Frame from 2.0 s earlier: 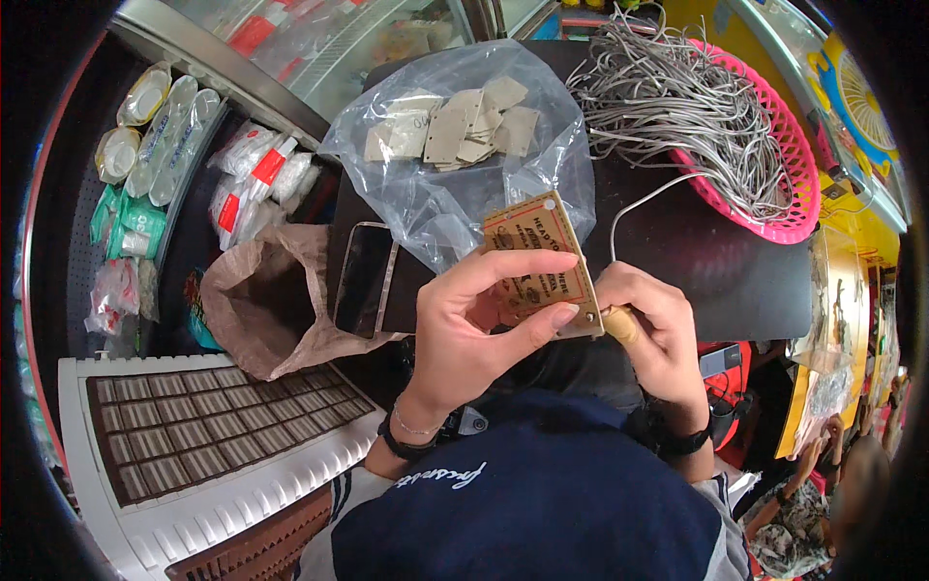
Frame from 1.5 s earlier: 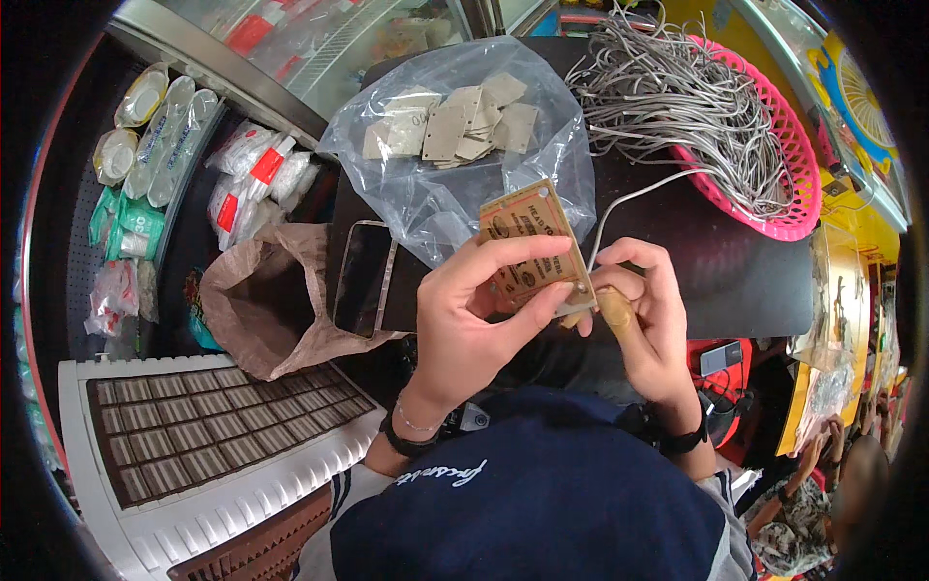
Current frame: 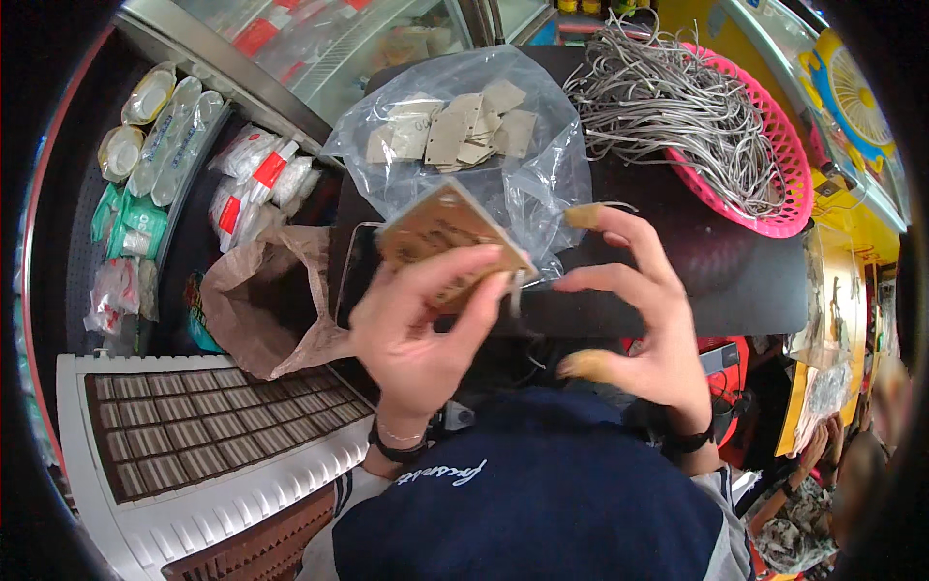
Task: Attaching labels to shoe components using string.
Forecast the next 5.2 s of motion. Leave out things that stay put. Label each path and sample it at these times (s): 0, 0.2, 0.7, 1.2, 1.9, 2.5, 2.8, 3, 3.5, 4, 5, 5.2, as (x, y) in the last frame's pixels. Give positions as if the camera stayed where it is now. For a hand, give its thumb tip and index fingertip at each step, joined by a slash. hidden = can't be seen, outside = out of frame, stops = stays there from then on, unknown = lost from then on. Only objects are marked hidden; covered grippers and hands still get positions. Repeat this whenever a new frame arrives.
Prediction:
stack of cardboard labels: (450, 244) (481, 255) (284, 270) (264, 261) (374, 235) (545, 288) (486, 323) (463, 324) (445, 316) (519, 348) (484, 449) (502, 455)
gray string: (517, 290) (548, 303) (462, 338) (451, 342) (552, 303) (613, 331) (526, 362) (501, 367) (571, 320) (581, 354) (541, 474) (560, 479)
left hand: (489, 277)/(475, 247) (513, 295)/(512, 272) (307, 277)/(289, 250) (282, 254)/(263, 234) (441, 255)/(395, 218) (587, 335)/(577, 302) (512, 377)/(508, 349) (491, 377)/(482, 350) (482, 357)/(432, 265) (521, 383)/(525, 352) (526, 475)/(427, 474) (537, 484)/(437, 482)
right hand: (567, 362)/(578, 297) (545, 342)/(551, 316) (576, 393)/(561, 414) (584, 413)/(567, 429) (668, 356)/(672, 316) (632, 343)/(637, 334) (550, 366)/(541, 356) (522, 368)/(510, 357) (780, 311)/(742, 333) (588, 321)/(598, 280) (556, 443)/(543, 436) (557, 450)/(546, 437)

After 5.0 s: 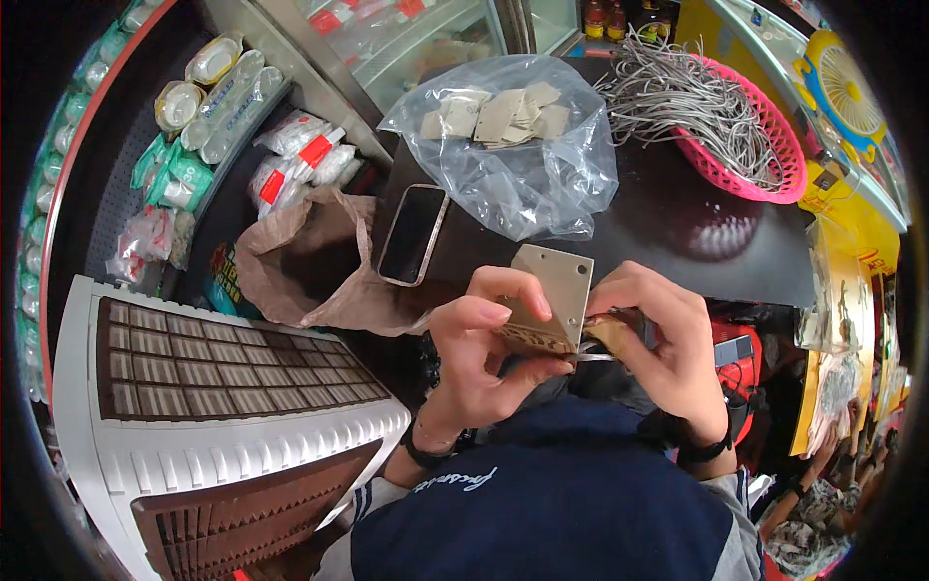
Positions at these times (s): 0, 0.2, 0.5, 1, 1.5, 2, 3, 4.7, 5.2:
stack of cardboard labels: (546, 308) (565, 306) (581, 269) (593, 229) (587, 235) (595, 233) (591, 236) (575, 220) (517, 193)
gray string: (594, 354) (613, 357) (626, 320) (634, 280) (628, 288) (634, 283) (638, 258) (617, 231) (632, 218)
left hand: (576, 370)/(500, 302) (588, 374)/(514, 300) (600, 341)/(543, 248) (604, 305)/(563, 208) (599, 299)/(561, 213) (605, 296)/(576, 213) (604, 294)/(572, 212) (594, 274)/(585, 208) (548, 234)/(522, 173)
right hand: (605, 323)/(596, 305) (608, 325)/(599, 308) (621, 292)/(611, 272) (618, 250)/(604, 242) (620, 257)/(618, 235) (624, 253)/(635, 238) (634, 263)/(630, 231) (618, 274)/(624, 245) (829, 248)/(815, 242)

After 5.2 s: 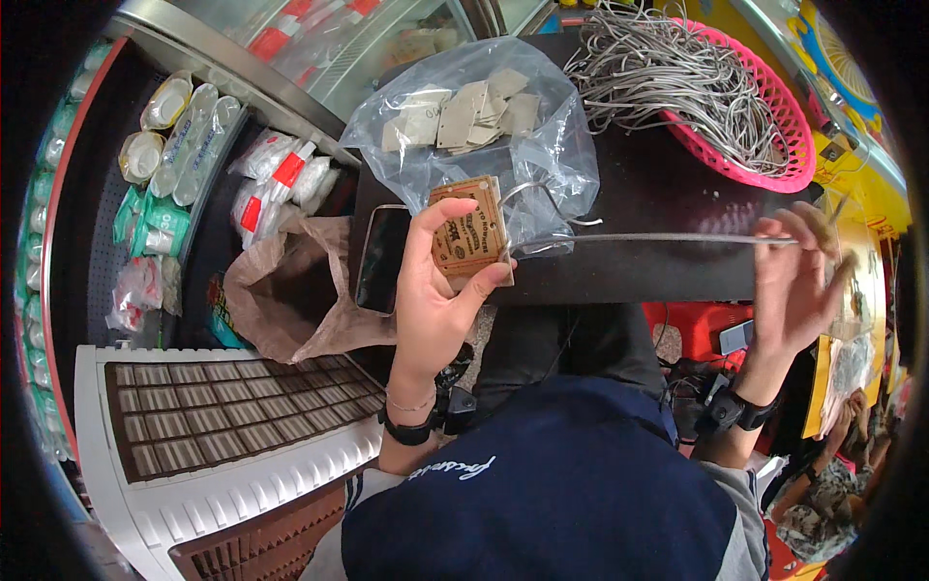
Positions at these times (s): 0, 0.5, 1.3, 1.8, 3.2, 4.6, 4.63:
stack of cardboard labels: (469, 229) (541, 242) (562, 250) (581, 269) (564, 278) (577, 307) (577, 307)
gray string: (610, 237) (593, 253) (603, 240) (609, 291) (640, 278) (613, 288) (612, 290)
left hand: (509, 271)/(471, 204) (569, 285)/(519, 210) (570, 291)/(546, 231) (575, 298)/(586, 261) (577, 326)/(567, 253) (586, 360)/(578, 304) (587, 361)/(579, 305)
right hand: (846, 270)/(830, 264) (626, 272)/(623, 248) (596, 276)/(608, 250) (620, 288)/(601, 274) (823, 329)/(805, 319) (637, 282)/(629, 266) (637, 282)/(628, 269)

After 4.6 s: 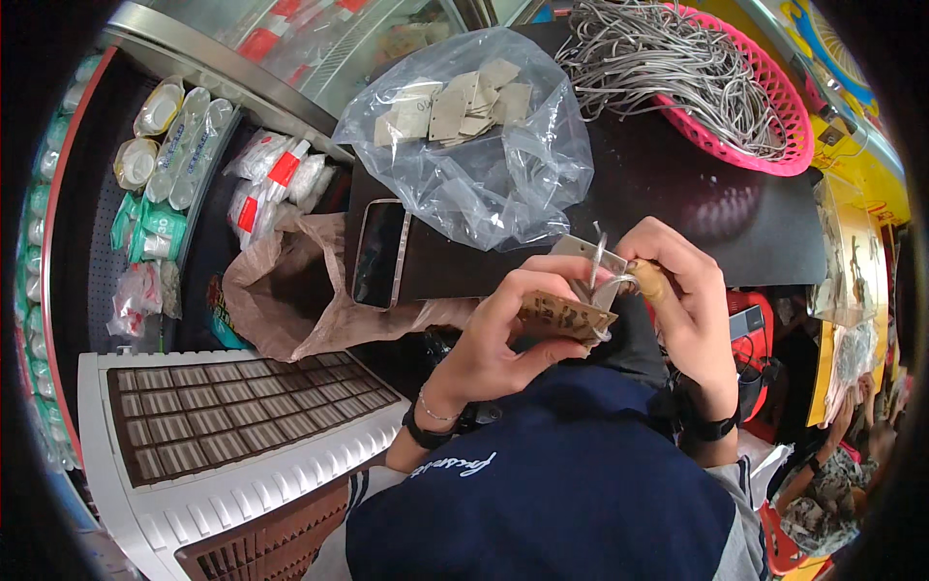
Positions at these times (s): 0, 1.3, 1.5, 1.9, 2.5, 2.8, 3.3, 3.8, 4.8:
stack of cardboard labels: (572, 298) (560, 291) (586, 302) (593, 302) (579, 301) (570, 308) (552, 323) (639, 354) (617, 310)
gray string: (608, 279) (627, 260) (604, 252) (606, 267) (591, 255) (641, 263) (687, 281) (718, 328) (686, 275)
left hand: (584, 353)/(574, 295) (556, 330)/(571, 273) (577, 344)/(589, 270) (576, 352)/(612, 314) (565, 348)/(600, 317) (565, 351)/(588, 322) (571, 360)/(580, 325) (646, 384)/(637, 308) (634, 349)/(615, 272)
right hand: (633, 271)/(624, 257) (696, 239)/(671, 264) (616, 255)/(606, 267) (628, 237)/(607, 222) (603, 274)/(599, 236) (689, 214)/(680, 192) (857, 296)/(862, 271) (726, 365)/(734, 359) (694, 300)/(702, 291)

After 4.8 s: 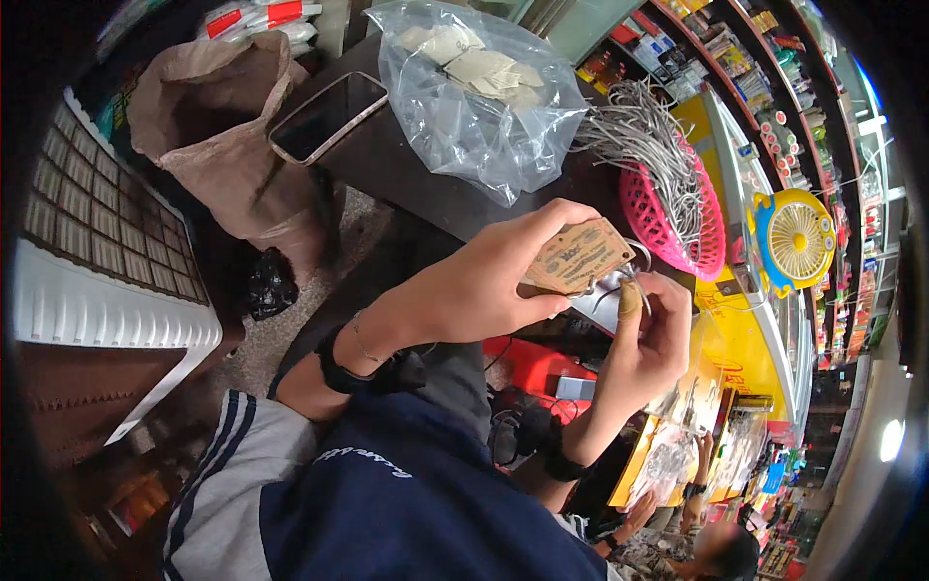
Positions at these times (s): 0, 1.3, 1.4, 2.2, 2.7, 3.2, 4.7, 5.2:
stack of cardboard labels: (578, 256) (591, 283) (592, 283) (569, 289) (537, 259) (558, 292) (559, 257) (571, 270)
gray string: (633, 264) (645, 280) (646, 282) (609, 286) (634, 273) (617, 265) (618, 248) (611, 283)
left hand: (569, 302)/(599, 220) (575, 322)/(617, 264) (575, 322)/(618, 264) (535, 292)/(576, 277) (509, 291)/(559, 238) (530, 326)/(576, 230) (547, 324)/(581, 243) (554, 333)/(596, 246)
right hand: (630, 288)/(641, 282) (637, 290)/(646, 291) (634, 293)/(642, 292) (615, 299)/(607, 289) (713, 330)/(718, 318) (612, 301)/(650, 275) (608, 323)/(636, 304) (578, 319)/(592, 310)

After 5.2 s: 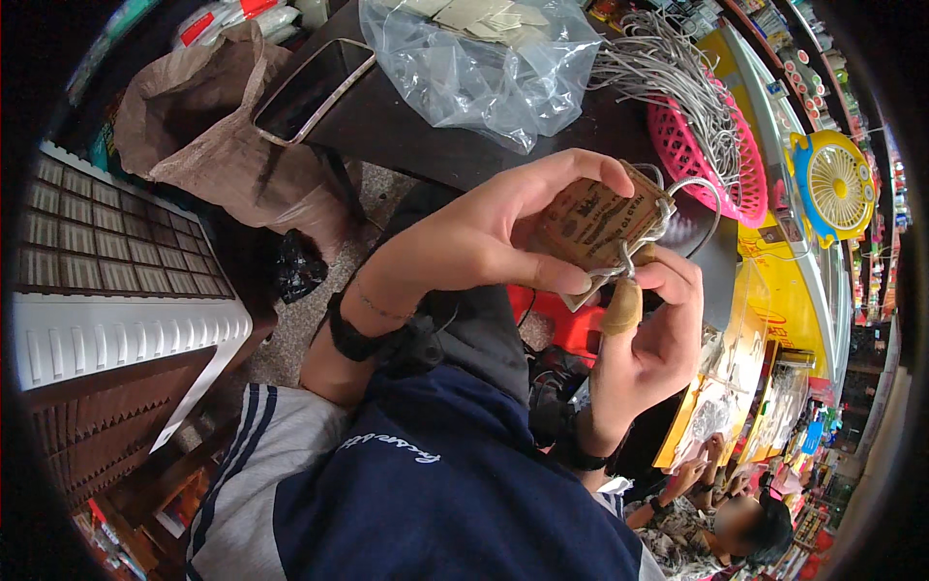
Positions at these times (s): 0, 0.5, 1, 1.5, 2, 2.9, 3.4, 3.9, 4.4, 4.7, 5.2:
stack of cardboard labels: (599, 222) (595, 210) (602, 222) (588, 220) (584, 229) (577, 218) (582, 228) (573, 249) (545, 251) (544, 254) (569, 261)
gray string: (650, 235) (643, 229) (659, 235) (648, 226) (632, 246) (621, 231) (627, 241) (637, 243) (613, 279) (596, 277) (616, 287)
left hand: (584, 302)/(628, 190) (593, 288)/(614, 183) (588, 300)/(621, 205) (570, 308)/(604, 200) (575, 303)/(613, 213) (565, 290)/(598, 199) (563, 299)/(600, 203) (552, 311)/(600, 245) (520, 315)/(582, 236) (522, 320)/(588, 241) (542, 324)/(609, 244)
right hand: (613, 280)/(630, 269) (627, 265)/(631, 254) (637, 272)/(616, 255) (642, 259)/(648, 246) (625, 257)/(643, 241) (624, 242)/(645, 226) (652, 252)/(649, 236) (663, 232)/(667, 223) (618, 282)/(624, 253) (609, 303)/(617, 264) (624, 277)/(651, 263)

